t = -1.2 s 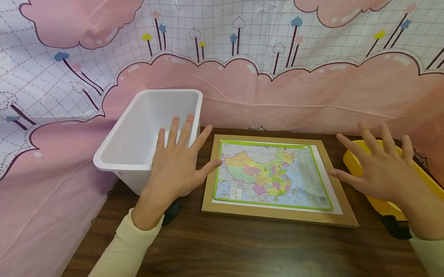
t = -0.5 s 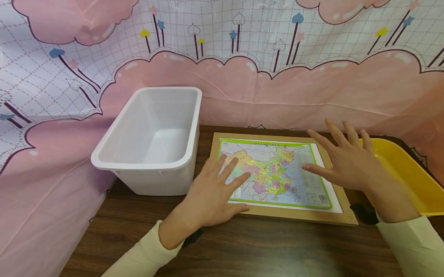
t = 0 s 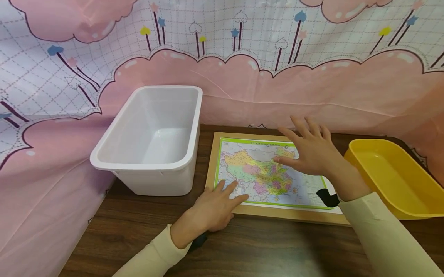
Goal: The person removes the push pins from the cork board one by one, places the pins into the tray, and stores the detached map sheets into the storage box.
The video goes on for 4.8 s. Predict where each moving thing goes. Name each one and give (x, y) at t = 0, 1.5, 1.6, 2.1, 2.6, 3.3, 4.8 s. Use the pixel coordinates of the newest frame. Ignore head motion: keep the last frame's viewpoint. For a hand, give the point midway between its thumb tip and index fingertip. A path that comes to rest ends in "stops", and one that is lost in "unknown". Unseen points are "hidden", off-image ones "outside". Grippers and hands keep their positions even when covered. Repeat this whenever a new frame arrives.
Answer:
small push pin: (268, 145) hidden hidden hidden hidden hidden (302, 124)
right hand: (279, 143) (260, 148) (260, 148) (268, 143) (270, 143) (271, 145) (303, 125)

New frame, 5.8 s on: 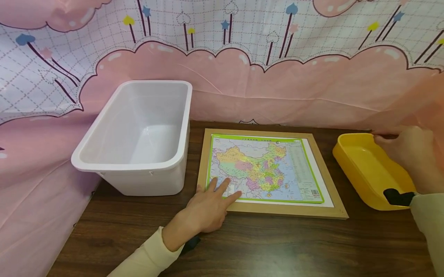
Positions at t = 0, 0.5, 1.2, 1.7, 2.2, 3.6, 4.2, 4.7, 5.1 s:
small push pin: (374, 135) (364, 145) hidden hidden hidden hidden hidden hidden hidden
right hand: (377, 137) (367, 146) unknown

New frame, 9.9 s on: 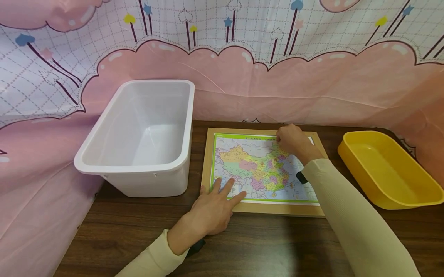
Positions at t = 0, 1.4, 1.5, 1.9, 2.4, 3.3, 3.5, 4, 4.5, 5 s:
small push pin: (279, 139) (281, 130) (282, 130) (287, 128) (294, 126) (315, 125) (324, 125) (345, 128) (364, 135) (368, 143)
right hand: (281, 141) (284, 133) (286, 133) (290, 131) (297, 129) (316, 126) (325, 126) (347, 132) (366, 139) (373, 147)

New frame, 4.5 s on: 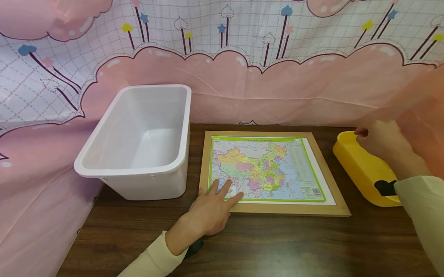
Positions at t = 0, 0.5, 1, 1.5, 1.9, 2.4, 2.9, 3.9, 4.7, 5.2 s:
small push pin: (356, 133) (361, 141) (361, 143) (356, 148) hidden hidden hidden hidden hidden hidden
left hand: (239, 202) (238, 202) (238, 203) (237, 203) (237, 203) (237, 203) (239, 203) (234, 175) (170, 152) (153, 155)
right hand: (358, 137) (365, 144) (364, 147) (358, 147) (352, 134) (347, 130) (336, 128) (317, 133) (309, 135) (306, 135)

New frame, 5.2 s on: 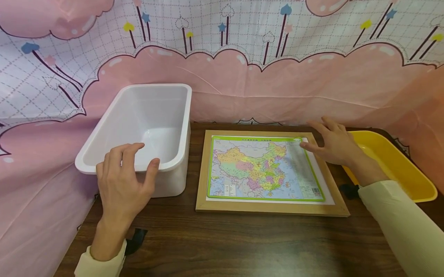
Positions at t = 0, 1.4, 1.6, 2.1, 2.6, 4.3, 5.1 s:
green-bordered map sheet of China: (264, 168) (264, 168) (264, 168) (264, 168) (264, 168) (270, 146) (279, 120)
left hand: (154, 152) (152, 164) stops
right hand: (305, 134) (287, 149) (287, 149) (289, 149) (298, 148) (322, 123) (341, 95)

